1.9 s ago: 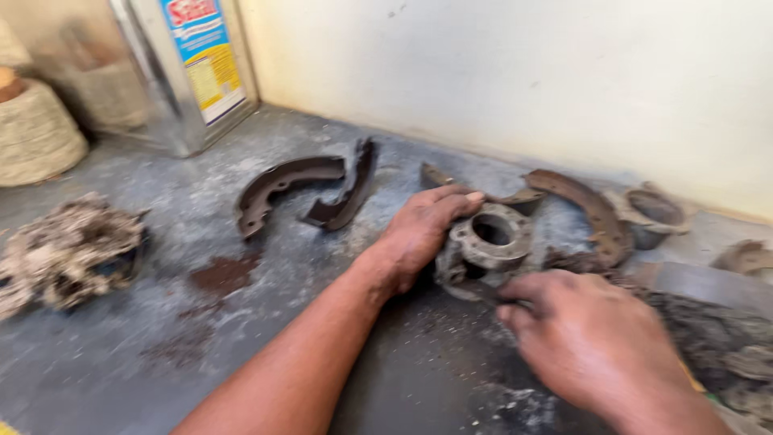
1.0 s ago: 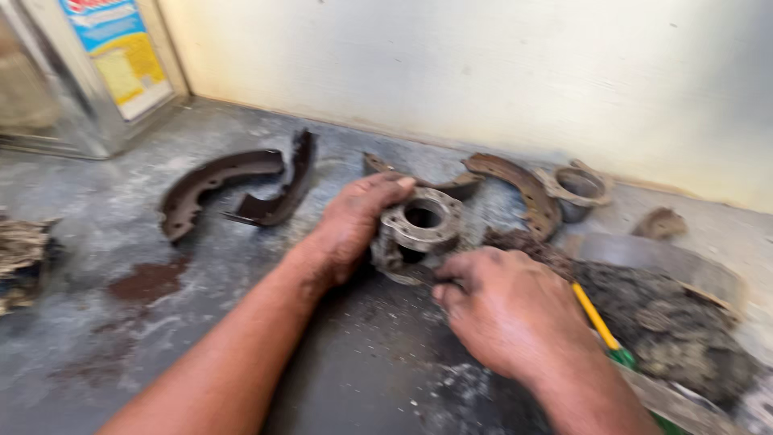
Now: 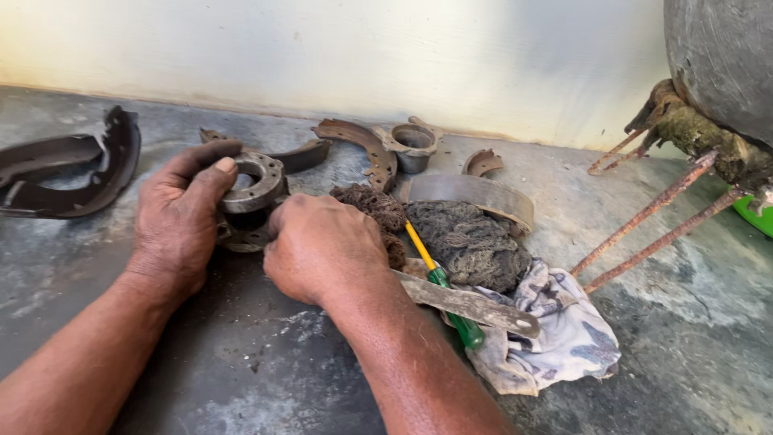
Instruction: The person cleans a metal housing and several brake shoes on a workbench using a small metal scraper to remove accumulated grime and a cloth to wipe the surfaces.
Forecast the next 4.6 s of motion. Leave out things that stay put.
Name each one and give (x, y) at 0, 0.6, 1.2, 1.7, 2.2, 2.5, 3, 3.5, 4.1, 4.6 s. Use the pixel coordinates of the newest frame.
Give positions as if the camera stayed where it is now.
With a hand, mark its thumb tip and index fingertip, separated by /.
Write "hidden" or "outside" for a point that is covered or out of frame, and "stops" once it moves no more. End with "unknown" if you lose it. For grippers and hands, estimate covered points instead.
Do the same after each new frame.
long flat metal scraper: (413, 289) (421, 277) (432, 275) (415, 257) (415, 261) (414, 265) stops
right hand: (284, 253)/(275, 240) (269, 248)/(275, 237) (277, 236)/(284, 226) (258, 251)/(266, 244) (265, 252)/(272, 250) (265, 252)/(268, 244) (262, 255)/(272, 249) (258, 259)/(270, 249) (263, 260)/(274, 246) (266, 255)/(276, 254)

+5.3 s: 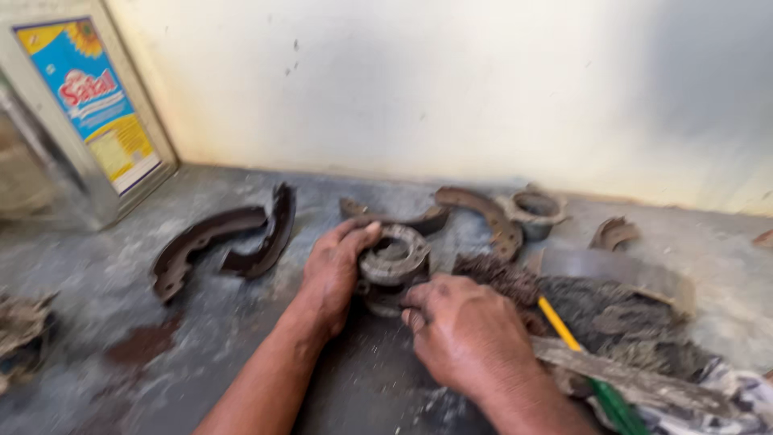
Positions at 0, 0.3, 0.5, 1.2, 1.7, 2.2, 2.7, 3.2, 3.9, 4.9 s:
long flat metal scraper: (551, 352) (551, 350) (560, 351) (539, 355) (562, 347) (578, 346) (559, 349) (552, 346) (580, 360) (574, 368)
left hand: (370, 229)/(377, 222) (372, 225)/(388, 221) (368, 221)/(382, 217) (367, 228)/(381, 224) (369, 227)/(382, 229) (373, 223)/(385, 221) (372, 227)/(386, 227) stops
right hand: (406, 317)/(406, 303) (400, 318)/(401, 310) (404, 317)/(408, 311) (398, 327)/(402, 323) (419, 322)/(420, 316) (428, 324)/(434, 316) (408, 325)/(416, 314) (416, 327)/(420, 316) (434, 327)/(436, 307) (431, 327)/(428, 310)

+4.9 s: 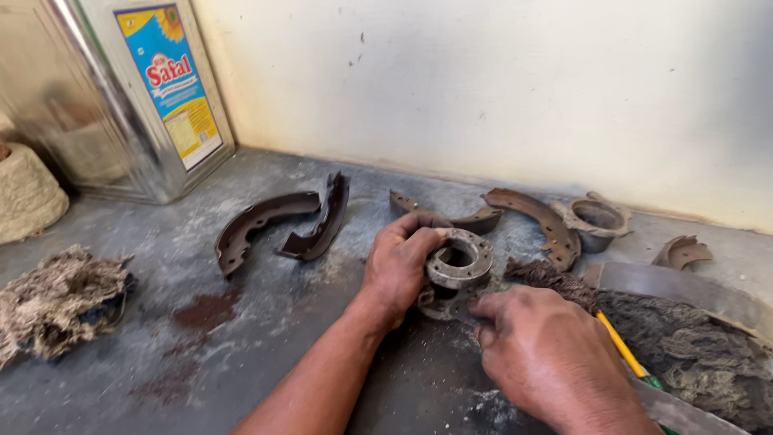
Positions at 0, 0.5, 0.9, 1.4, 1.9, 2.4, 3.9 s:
long flat metal scraper: (646, 398) (633, 398) (648, 405) (632, 401) (632, 404) (626, 402) (601, 400)
right hand: (488, 337)/(483, 320) (476, 339)/(473, 325) (477, 337)/(474, 321) (480, 347)/(479, 334) (464, 340)/(462, 326) (466, 340)/(466, 322) (466, 333)/(467, 322)

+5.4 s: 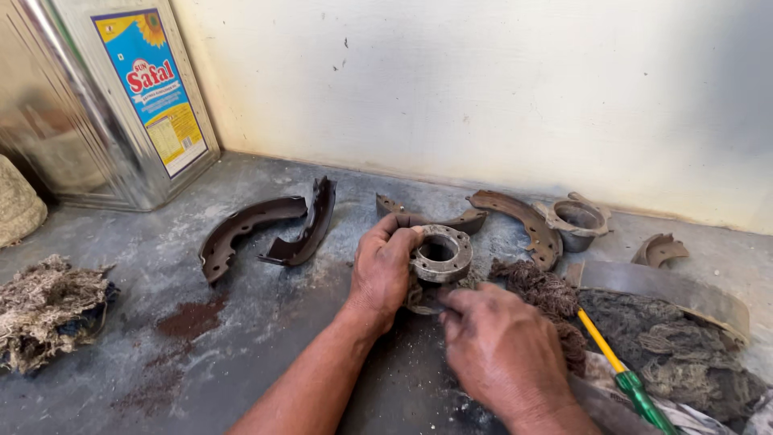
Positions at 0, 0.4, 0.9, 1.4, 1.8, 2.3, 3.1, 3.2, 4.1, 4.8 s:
grey flanged metal housing: (440, 265) (437, 266) (436, 256) (423, 260) (408, 251) (420, 257) (409, 267) (407, 268) (405, 264) (411, 261)
long flat metal scraper: (586, 394) (587, 386) (589, 377) (584, 366) (602, 368) (467, 276) (468, 270) (467, 272) (459, 274) (478, 301)
left hand: (416, 230)/(428, 230) (411, 232)/(426, 231) (409, 219)/(421, 220) (415, 251)/(378, 216) (402, 239)/(367, 218) (376, 232)/(376, 217) (391, 228)/(375, 270) (390, 228)/(375, 268) (382, 229)/(374, 254) (372, 230)/(372, 237)
right hand: (451, 323)/(451, 309) (455, 312)/(450, 297) (453, 310)/(448, 289) (454, 311)/(456, 287) (471, 297)/(466, 275) (460, 295)/(468, 262) (476, 290)/(475, 244) (472, 289)/(469, 252) (472, 303)/(467, 276) (497, 327)/(495, 311)

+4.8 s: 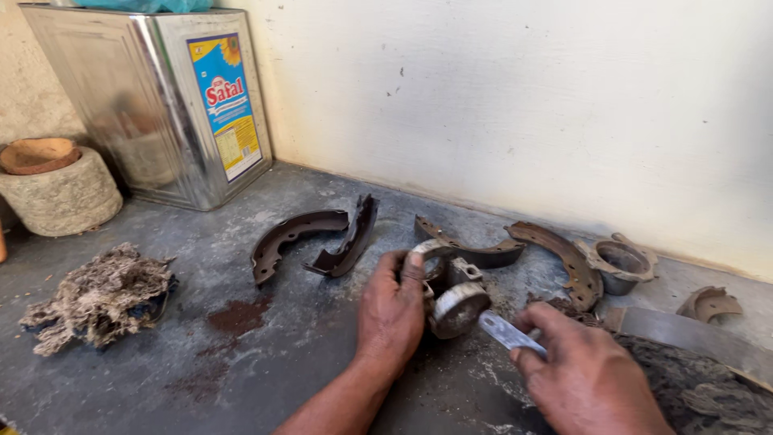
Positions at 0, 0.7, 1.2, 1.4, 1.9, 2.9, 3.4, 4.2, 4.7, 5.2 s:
grey flanged metal housing: (449, 289) (448, 287) (450, 288) (449, 287) (448, 287) (447, 290) (449, 290) (449, 292) (451, 292) (430, 270)
long flat metal scraper: (512, 336) (486, 327) (487, 325) (488, 322) outside outside (483, 335) (486, 340) (478, 341) (637, 318)
left hand: (416, 255)/(413, 261) (423, 260)/(411, 258) (425, 262)/(411, 261) (426, 261)/(411, 262) (425, 261)/(412, 261) (422, 261)/(410, 264) (421, 260)/(408, 263) (421, 260)/(410, 263) (422, 259)/(409, 260) (396, 245)/(396, 246)
right hand: (531, 365)/(529, 348) (502, 345)/(492, 328) (501, 352)/(499, 321) (505, 343)/(504, 329) (496, 348)/(495, 331) (492, 343)/(491, 326) (492, 358)/(493, 331) (490, 361)/(495, 330) (478, 351)/(479, 326) (630, 341)/(653, 310)

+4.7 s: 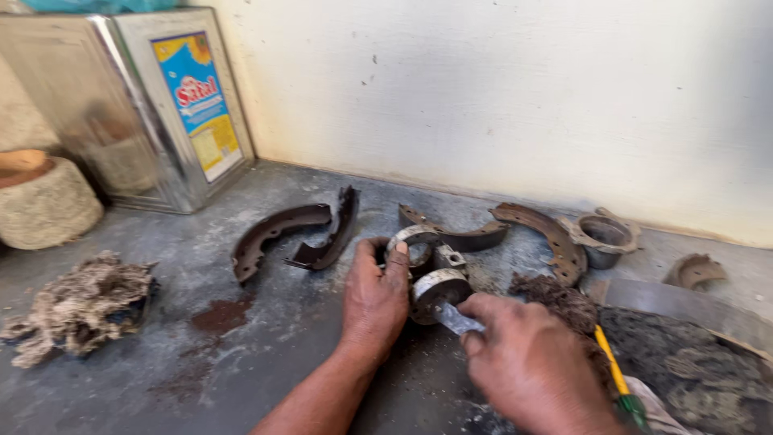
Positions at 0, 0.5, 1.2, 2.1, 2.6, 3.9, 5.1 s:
grey flanged metal housing: (432, 274) (411, 253) (374, 231) (358, 222) (360, 215) (296, 170) (356, 199)
long flat metal scraper: (459, 320) (617, 286) (623, 328) stops
dark brown rag: (568, 308) (568, 308) (450, 259) (330, 249) (336, 259) (259, 303) (210, 332)
left hand: (401, 242)/(390, 245) (375, 230)/(377, 232) (333, 214)/(347, 207) (320, 209)/(341, 203) (322, 203)/(342, 197) (244, 147)/(268, 151) (308, 168)/(335, 183)
right hand: (461, 330)/(462, 306) (612, 311)/(634, 279) (520, 320)/(514, 298) (403, 260)/(398, 235) (484, 289)/(466, 276) (446, 315)/(463, 277) (325, 318)/(324, 308)

